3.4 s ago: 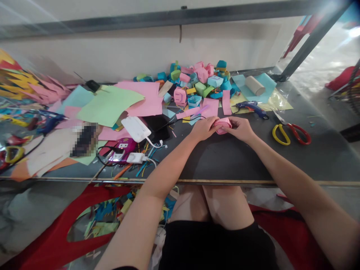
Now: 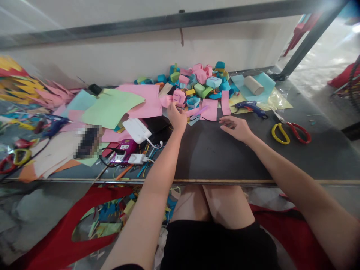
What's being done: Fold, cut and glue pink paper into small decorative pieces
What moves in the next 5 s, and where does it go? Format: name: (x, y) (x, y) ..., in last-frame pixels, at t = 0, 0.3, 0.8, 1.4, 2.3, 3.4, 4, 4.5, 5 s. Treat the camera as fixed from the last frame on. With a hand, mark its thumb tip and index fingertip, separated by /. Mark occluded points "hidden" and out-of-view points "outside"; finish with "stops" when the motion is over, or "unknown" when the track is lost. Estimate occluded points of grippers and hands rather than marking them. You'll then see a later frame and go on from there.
pink square paper sheet: (144, 100) (144, 100) (147, 99) (208, 111) (216, 125) (213, 125) (217, 130) (217, 131) (217, 133)
left hand: (180, 110)/(180, 103) (158, 113)/(155, 112) (156, 109)/(160, 109) (210, 123)/(214, 122) (212, 116)/(204, 106) (205, 115)/(200, 121) (215, 121)/(211, 129) (219, 123)/(209, 130) (222, 126)/(208, 131)
right hand: (221, 127)/(219, 120) (222, 126)/(220, 121) (221, 127)/(218, 123) (222, 127)/(219, 119) (225, 121)/(223, 123) (224, 132)/(219, 135) (220, 125)/(222, 126) stops

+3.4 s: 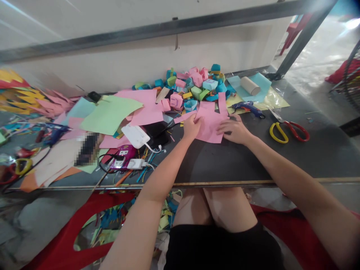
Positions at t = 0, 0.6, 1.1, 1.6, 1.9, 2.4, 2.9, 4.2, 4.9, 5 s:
pink square paper sheet: (210, 127) (214, 132) (214, 133) (214, 135) (216, 137) (217, 139) stops
left hand: (203, 117)/(197, 123) (213, 123)/(209, 131) (217, 125)/(207, 132) (219, 127)/(206, 133) (221, 130)/(205, 133) (222, 130)/(208, 136) stops
right hand: (222, 133)/(217, 137) (217, 127)/(220, 127) (218, 126)/(219, 125) (218, 127)/(218, 127) (218, 127)/(219, 127) (218, 127)/(217, 129) (219, 125)/(217, 128) stops

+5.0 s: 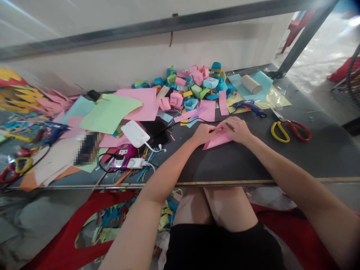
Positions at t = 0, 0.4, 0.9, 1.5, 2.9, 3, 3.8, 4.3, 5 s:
pink square paper sheet: (219, 138) (220, 136) (223, 132) (223, 134) (218, 118) stops
left hand: (224, 127)/(208, 134) (224, 137)/(209, 136) (228, 135)/(216, 142) (228, 141)/(222, 146) (211, 111)/(209, 121) stops
right hand: (222, 124)/(219, 128) (224, 123)/(221, 126) (229, 119)/(226, 120) (229, 119)/(225, 122) (232, 112)/(228, 117) (232, 112)/(228, 117) (230, 114)/(230, 117) (229, 116)/(230, 118) (229, 114)/(232, 120)

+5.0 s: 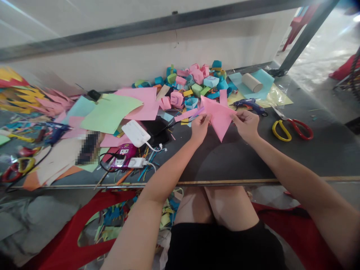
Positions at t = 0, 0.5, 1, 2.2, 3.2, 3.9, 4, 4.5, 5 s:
pink square paper sheet: (219, 118) (218, 120) (217, 121) (213, 126) (216, 123) stops
left hand: (212, 111)/(210, 121) (210, 110)/(207, 122) (210, 110)/(205, 120) (198, 105)/(198, 110) (206, 109)/(203, 117) (210, 112)/(202, 122) (210, 111)/(202, 122) (211, 114)/(204, 124) (215, 116)/(203, 125)
right hand: (229, 113)/(233, 119) (229, 115)/(234, 120) (225, 117)/(232, 121) (221, 123)/(227, 125) (221, 117)/(230, 122) (221, 116)/(230, 121) (221, 117)/(230, 122) (222, 117)/(231, 122) (224, 114)/(232, 120)

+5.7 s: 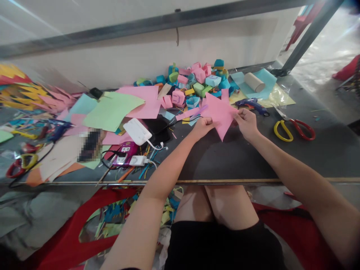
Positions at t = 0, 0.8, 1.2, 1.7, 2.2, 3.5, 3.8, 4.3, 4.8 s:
pink square paper sheet: (221, 114) (222, 111) (226, 109) (226, 109) (226, 109) (227, 108) (228, 105) stops
right hand: (230, 111)/(236, 117) (233, 110)/(238, 116) (237, 108)/(241, 114) (237, 109)/(241, 115) (238, 109)/(242, 115) stops

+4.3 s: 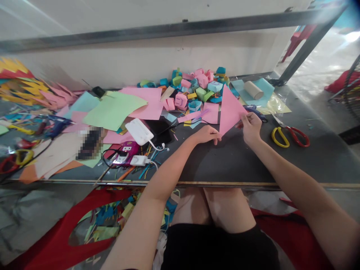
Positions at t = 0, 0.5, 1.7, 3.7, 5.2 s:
pink square paper sheet: (230, 110) (230, 111) (226, 116) (222, 109) (214, 119)
right hand: (242, 112)/(245, 119) (240, 112)/(243, 120) (237, 114)/(241, 120) (220, 131)/(222, 132) (220, 135)/(224, 138)

